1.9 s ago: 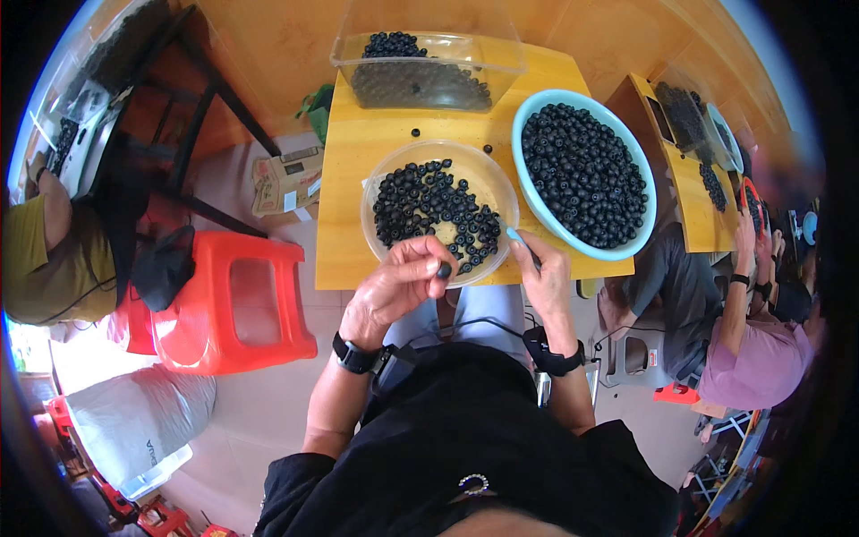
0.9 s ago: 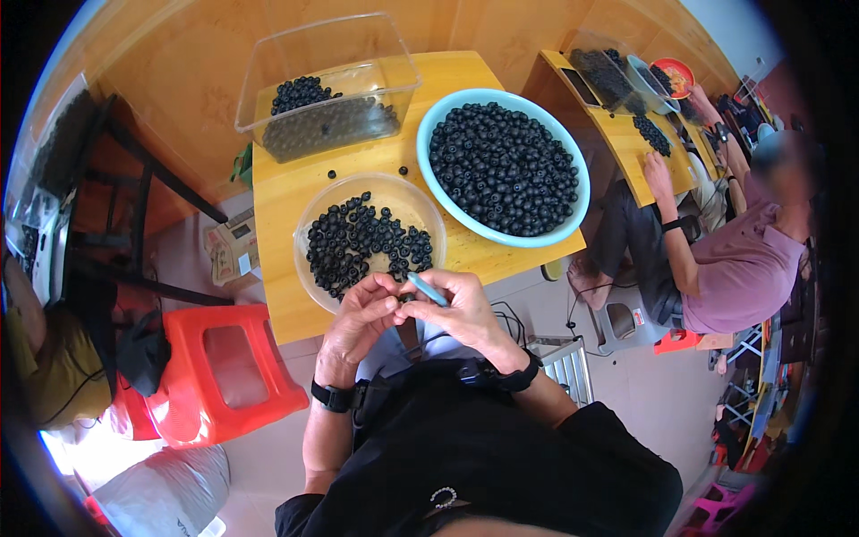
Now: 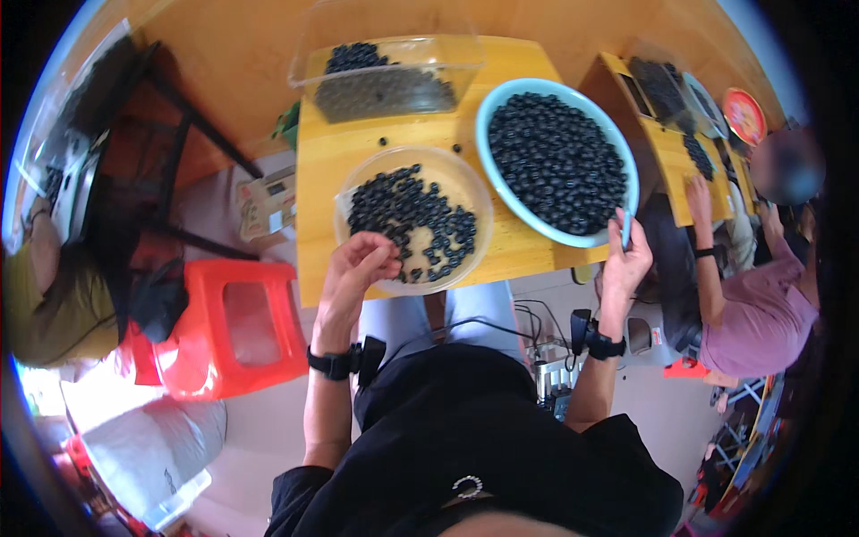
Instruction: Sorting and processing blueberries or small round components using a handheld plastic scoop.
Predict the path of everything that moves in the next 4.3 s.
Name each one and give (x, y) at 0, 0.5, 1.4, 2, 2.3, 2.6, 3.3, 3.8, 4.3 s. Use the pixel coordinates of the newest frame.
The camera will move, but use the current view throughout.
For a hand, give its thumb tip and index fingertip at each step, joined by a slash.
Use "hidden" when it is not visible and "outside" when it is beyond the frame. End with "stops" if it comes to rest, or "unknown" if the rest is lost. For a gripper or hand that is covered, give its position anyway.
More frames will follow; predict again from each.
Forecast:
light blue craft knife: (625, 228) (518, 262) (477, 269) (449, 271) (450, 271) (484, 244) (446, 272) (510, 133) (539, 187)
small black round component: hidden (401, 240) (416, 246) (427, 258) (427, 260) (416, 281) (425, 275) hidden hidden
left hand: (384, 248)/(386, 246) (404, 245)/(397, 234) (402, 245)/(415, 231) (413, 255)/(419, 246) (412, 257)/(418, 251) (404, 274)/(412, 267) (417, 269)/(419, 261) (400, 257)/(405, 256) (377, 247)/(381, 242)
right hand: (610, 224)/(615, 212) (509, 258)/(512, 250) (467, 271)/(466, 258) (444, 278)/(443, 262) (445, 276)/(444, 260) (469, 253)/(470, 242) (432, 285)/(435, 266) (508, 151)/(512, 140) (527, 196)/(526, 177)

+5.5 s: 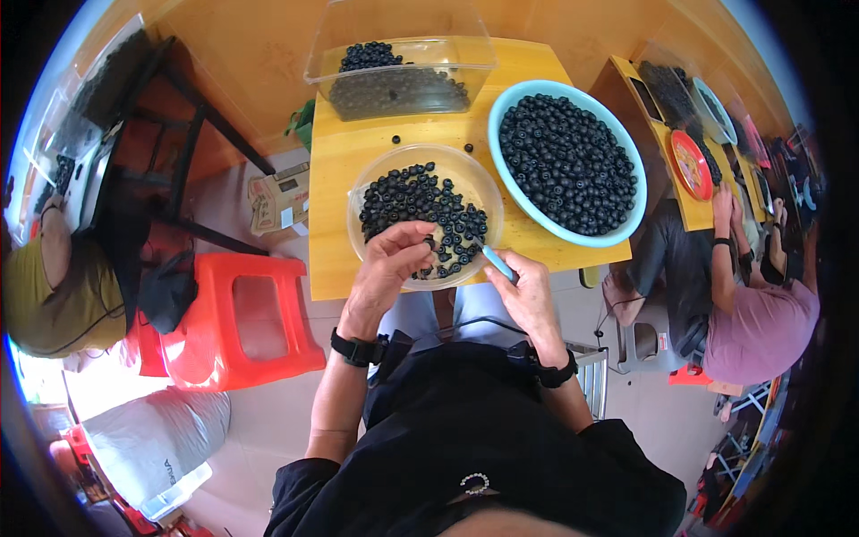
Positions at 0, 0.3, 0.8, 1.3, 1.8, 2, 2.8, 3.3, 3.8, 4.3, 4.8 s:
light blue craft knife: (497, 262) (483, 268) (459, 272) (461, 271) (487, 251) (470, 265) (545, 178) (565, 216) (526, 246) (507, 255) (471, 264)
small black round component: (429, 242) (434, 250) (439, 255) (438, 260) (425, 264) (434, 271) hidden hidden hidden hidden hidden
left hand: (425, 246)/(426, 231) (423, 249)/(430, 236) (425, 253)/(435, 246) (424, 256)/(431, 250) (413, 261)/(420, 255) (424, 268)/(428, 258) (421, 255)/(423, 250) (410, 248)/(411, 241) (435, 252)/(438, 244) (447, 254)/(446, 240) (435, 249)/(440, 239)
right hand: (486, 271)/(487, 257) (472, 275)/(474, 261) (455, 281)/(457, 269) (457, 280)/(457, 266) (476, 256)/(477, 244) (447, 281)/(448, 260) (529, 189)/(538, 172) (549, 218)/(554, 205) (512, 250)/(512, 241) (495, 258)/(494, 247) (467, 270)/(467, 257)

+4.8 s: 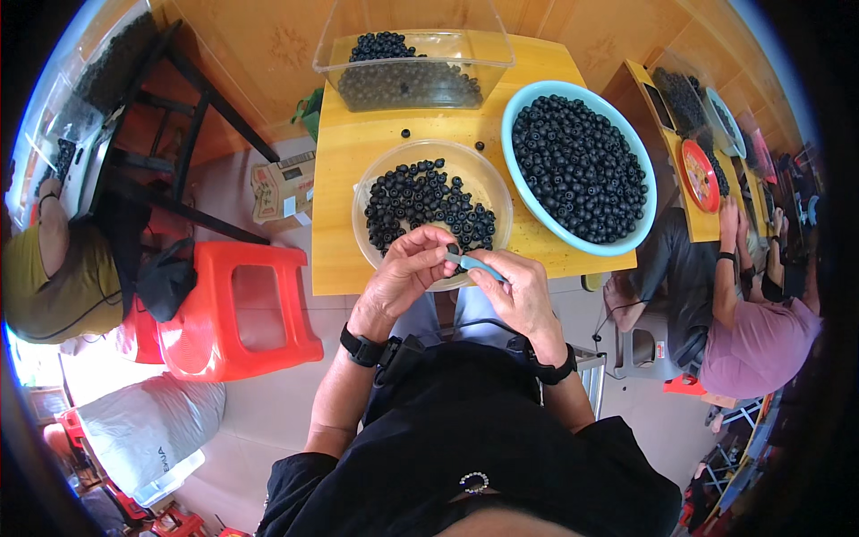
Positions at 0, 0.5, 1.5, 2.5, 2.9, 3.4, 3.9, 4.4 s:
light blue craft knife: (478, 266) (480, 258) (552, 233) (594, 226) (596, 232) (576, 232) (566, 222) (564, 230)
left hand: (442, 249)/(447, 239) (435, 258)/(437, 253) (441, 260)/(444, 251) (453, 244)/(456, 233) (453, 249)/(457, 238) (457, 239)/(457, 221) (451, 232)/(446, 223) (448, 238)/(446, 230)
right hand: (474, 272)/(474, 259) (479, 257)/(479, 247) (535, 236)/(544, 223) (583, 218)/(589, 213) (586, 224)/(590, 220) (570, 227)/(574, 222) (564, 222)/(565, 216) (569, 241)/(568, 224)

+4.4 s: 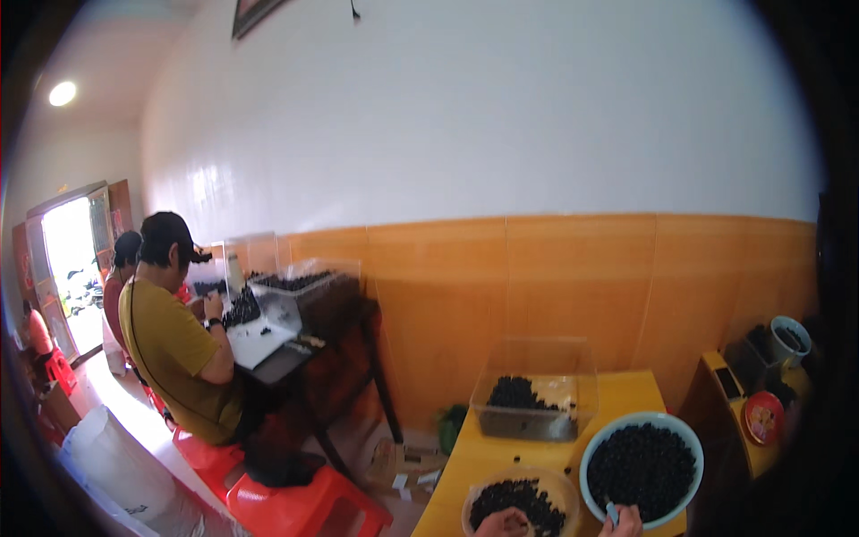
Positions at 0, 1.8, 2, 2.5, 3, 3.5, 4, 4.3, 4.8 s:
light blue craft knife: (612, 513) (545, 522) (580, 507) (537, 521) (662, 470) (623, 501) (599, 518) (588, 523) (544, 527)
left hand: (524, 526)/(524, 521) (522, 509)/(530, 506) (515, 518)/(522, 516) (516, 519)/(523, 511) (498, 515)/(499, 512) (502, 515)/(499, 510) (501, 516)/(501, 508) (511, 515)/(516, 507) (508, 512)/(514, 507)
right hand: (615, 519)/(615, 508) (544, 527)/(549, 515) (571, 511)/(574, 503) (522, 530)/(530, 516) (647, 482)/(654, 472) (615, 504)/(623, 494) (593, 519)/(597, 513) (581, 525)/(586, 519) (538, 529)/(542, 522)

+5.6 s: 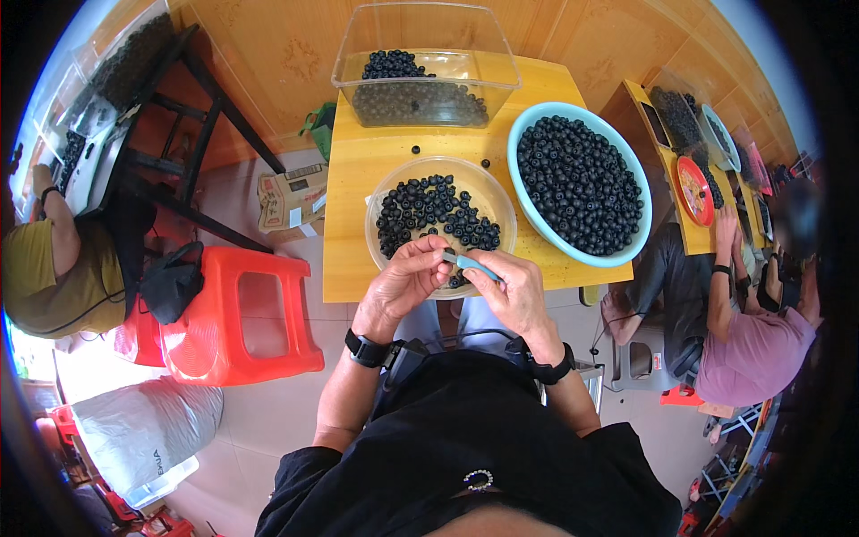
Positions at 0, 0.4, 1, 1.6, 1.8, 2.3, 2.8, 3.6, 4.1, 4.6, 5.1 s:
light blue craft knife: (472, 266) (492, 247) (519, 185) (581, 140) (583, 149) (578, 461) (264, 323) (627, 299) (645, 282) (550, 245) (522, 240)
small black round component: (450, 252) (443, 253) (505, 188) hidden hidden hidden hidden hidden hidden hidden hidden
left hand: (437, 249)/(444, 241) (431, 252)/(439, 244) (435, 252)/(438, 240) (418, 253)/(422, 247) (421, 251)/(422, 246) unknown
right hand: (469, 273)/(471, 258) (485, 251)/(486, 241) (507, 200)/(511, 185) (563, 147)/(559, 137) (573, 149)/(563, 107) outside/(297, 402) (317, 480)/(251, 254) (681, 106)/(594, 30) (746, 112)/(664, 44) (531, 245)/(510, 244) (519, 248)/(503, 239)

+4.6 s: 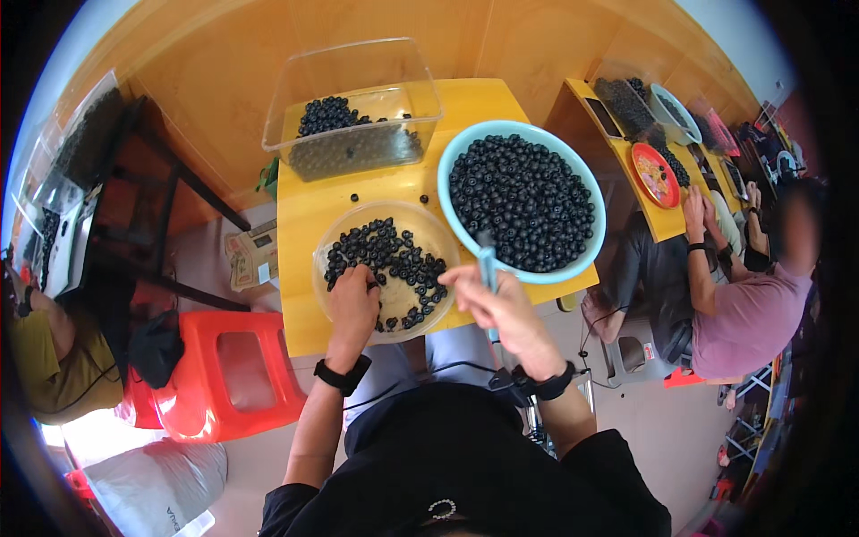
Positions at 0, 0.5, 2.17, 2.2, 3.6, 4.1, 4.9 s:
light blue craft knife: (489, 275) (467, 270) (425, 302) (424, 303) (410, 321) (592, 238) (572, 254)
small black round component: hidden (384, 277) (403, 294) (403, 295) (389, 326) hidden hidden
left hand: (375, 288)/(368, 280) (381, 281)/(378, 269) (390, 294)/(394, 285) (389, 295)/(393, 285) (390, 321)/(387, 309) (383, 304)/(383, 300) (374, 297)/(375, 292)
right hand: (466, 280)/(448, 280) (464, 280)/(449, 273) (430, 313)/(424, 290) (429, 313)/(423, 291) (398, 329)/(394, 311) (575, 245)/(583, 232) (554, 257)/(554, 245)

